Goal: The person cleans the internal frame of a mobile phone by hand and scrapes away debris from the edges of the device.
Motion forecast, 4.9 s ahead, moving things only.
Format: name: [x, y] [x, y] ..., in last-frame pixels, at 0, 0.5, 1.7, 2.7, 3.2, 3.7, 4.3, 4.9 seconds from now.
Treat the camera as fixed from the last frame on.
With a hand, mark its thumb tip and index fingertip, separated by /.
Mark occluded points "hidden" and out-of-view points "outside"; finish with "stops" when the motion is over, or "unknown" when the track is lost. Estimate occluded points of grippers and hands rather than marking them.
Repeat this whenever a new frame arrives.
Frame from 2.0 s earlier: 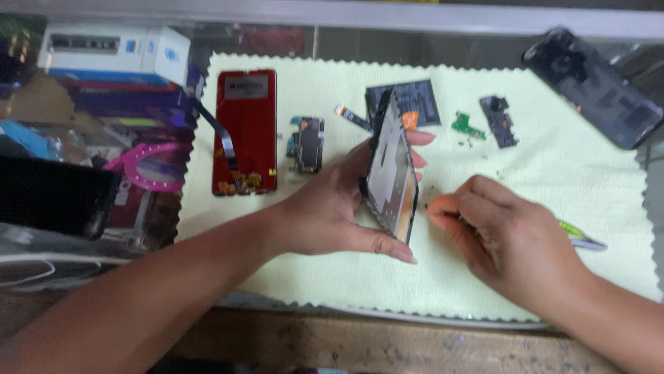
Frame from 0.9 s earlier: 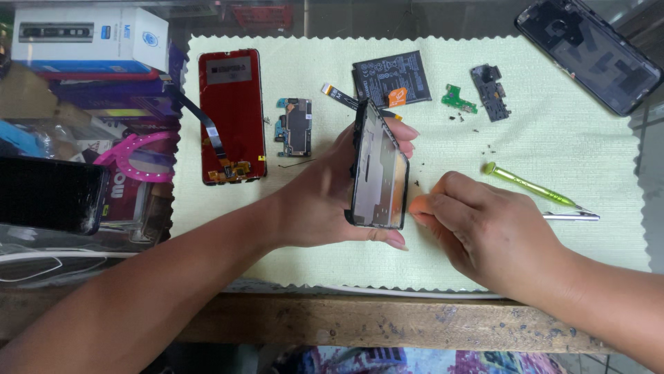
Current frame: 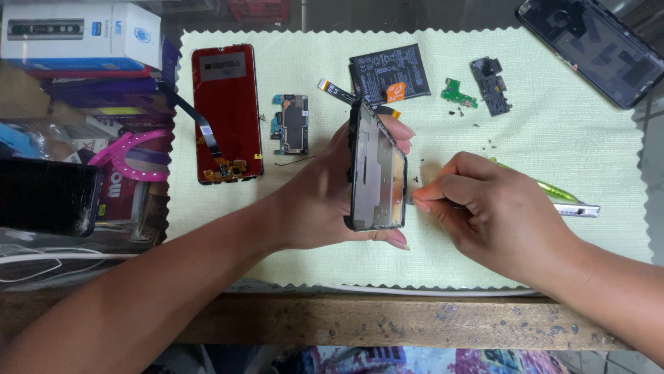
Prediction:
phone internal frame: [377, 168] [379, 172] [374, 171] [368, 250] [448, 275] [463, 238] [437, 237] [428, 239]
silver utility knife: [573, 210] [575, 213] [571, 214] [591, 213] [529, 201] [484, 192] [417, 194] [540, 238]
left hand: [398, 258]/[398, 198] [400, 256]/[391, 196] [397, 252]/[397, 166] [408, 255]/[395, 179] [402, 225]/[405, 247] [375, 289]/[385, 170] [384, 288]/[359, 194] [390, 289]/[360, 197]
right hand: [430, 211]/[427, 200] [431, 218]/[425, 205] [433, 214]/[427, 205] [444, 192]/[437, 176] [433, 229]/[401, 211] [474, 212]/[444, 199] [437, 215]/[407, 175] [399, 229]/[387, 207]

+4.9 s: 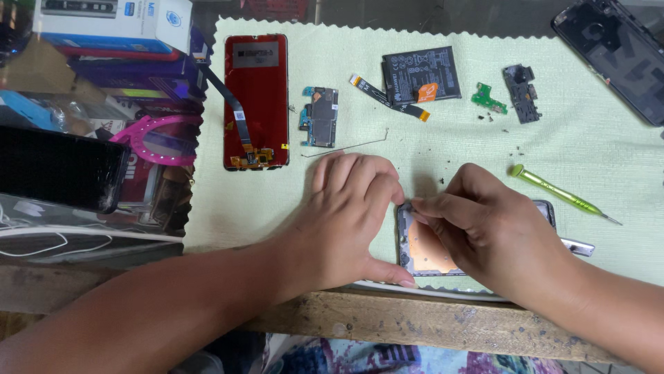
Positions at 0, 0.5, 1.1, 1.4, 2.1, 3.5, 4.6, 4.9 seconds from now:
phone internal frame: [456, 241] [458, 238] [456, 241] [459, 242] [460, 242] [461, 243] [462, 243] [475, 238]
silver utility knife: [576, 247] [573, 249] [573, 232] [572, 245] [573, 230] [573, 221] [571, 213] [636, 217]
right hand: [425, 229]/[414, 207] [428, 236]/[412, 206] [426, 239]/[415, 215] [425, 230]/[417, 208] [428, 237]/[418, 216] [428, 242]/[415, 216] [434, 246]/[413, 222] [471, 213]/[465, 192]

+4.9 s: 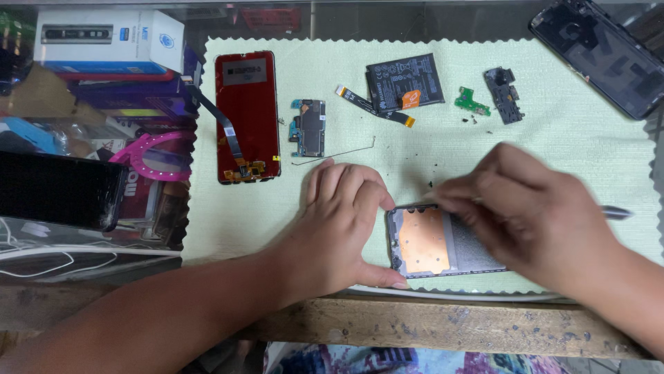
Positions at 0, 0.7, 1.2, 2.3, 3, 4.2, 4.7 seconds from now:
phone internal frame: [462, 240] [472, 243] [429, 215] [393, 220] stops
silver utility knife: [612, 213] [592, 176] [494, 126] [557, 162] [551, 158] [554, 159] [559, 153]
left hand: [402, 289]/[381, 199] [403, 279]/[399, 184] [409, 225]/[379, 79] [405, 155]/[396, 104] [400, 154]/[397, 106] [402, 148]/[402, 96] [405, 149]/[404, 92]
right hand: [457, 215]/[449, 195] [454, 209]/[453, 195] [453, 139]/[448, 140] [426, 155]/[415, 140] [421, 160]/[409, 141] [423, 162]/[417, 146] [431, 169]/[415, 145]

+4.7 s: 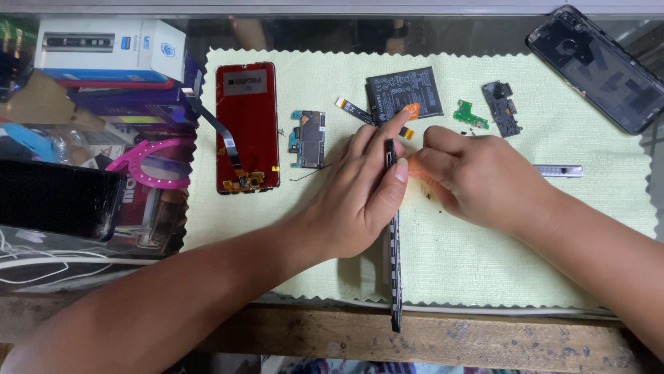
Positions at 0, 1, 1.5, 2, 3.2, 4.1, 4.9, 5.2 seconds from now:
right hand: [431, 183]/[415, 160] [423, 183]/[423, 169] [421, 178]/[424, 164] [421, 175]/[432, 167] [417, 186]/[426, 175] [422, 176]/[432, 165] [423, 177]/[431, 166] [423, 171]/[421, 157]

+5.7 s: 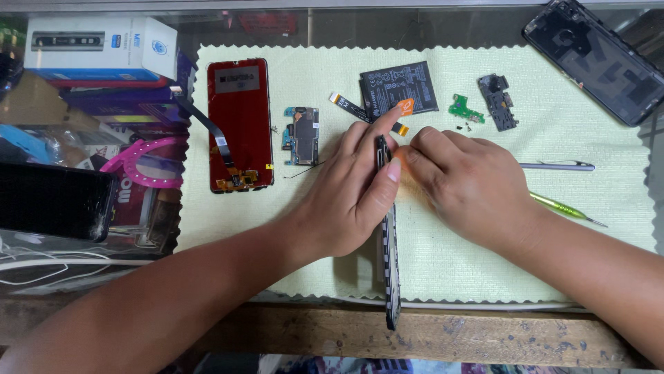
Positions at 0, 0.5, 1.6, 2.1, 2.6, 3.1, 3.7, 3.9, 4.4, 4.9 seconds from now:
silver utility knife: [555, 166] [551, 156] [562, 158] [566, 157] [554, 166] [553, 169] [549, 170] [548, 170] [551, 164] [549, 162]
left hand: [394, 166]/[393, 108] [383, 172]/[388, 116] [393, 166]/[396, 123] [394, 160]/[399, 119] [394, 162]/[407, 152] [398, 165]/[399, 119] [394, 165]/[394, 120] [395, 164]/[396, 118] [393, 165]/[393, 111] [394, 165]/[394, 112]
right hand: [417, 177]/[411, 157] [411, 162]/[404, 149] [417, 169]/[417, 149] [421, 171]/[418, 153] [419, 168]/[422, 159] [420, 169]/[420, 158] [417, 172]/[422, 155] [416, 172]/[416, 154] [425, 176]/[417, 156] [421, 175]/[422, 163]

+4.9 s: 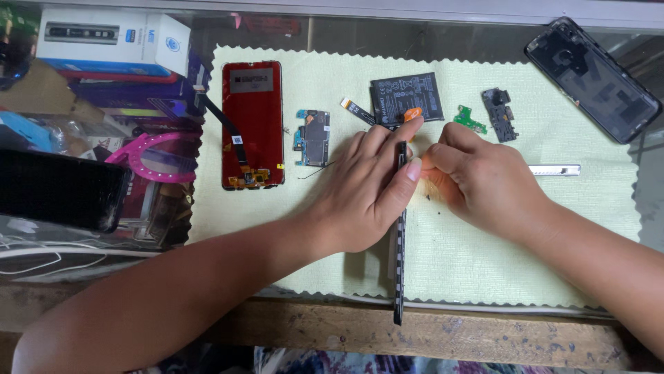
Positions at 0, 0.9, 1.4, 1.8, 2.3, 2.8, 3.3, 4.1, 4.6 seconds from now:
silver utility knife: [554, 169] [555, 183] [554, 182] [555, 174] [554, 173] [552, 175] [567, 170] [591, 150] [560, 170]
left hand: [412, 165]/[411, 116] [412, 168]/[413, 118] [410, 167]/[416, 129] [409, 166]/[412, 120] [408, 165]/[410, 117] [410, 167]/[410, 122] [409, 164]/[413, 126] [415, 175]/[408, 146] [417, 170]/[409, 143]
right hand: [431, 178]/[433, 167] [427, 178]/[426, 156] [429, 179]/[428, 164] [427, 182]/[430, 168] [426, 181]/[428, 169] [427, 185]/[429, 171] [436, 173]/[437, 160] [462, 192]/[437, 167] [431, 176]/[430, 158]

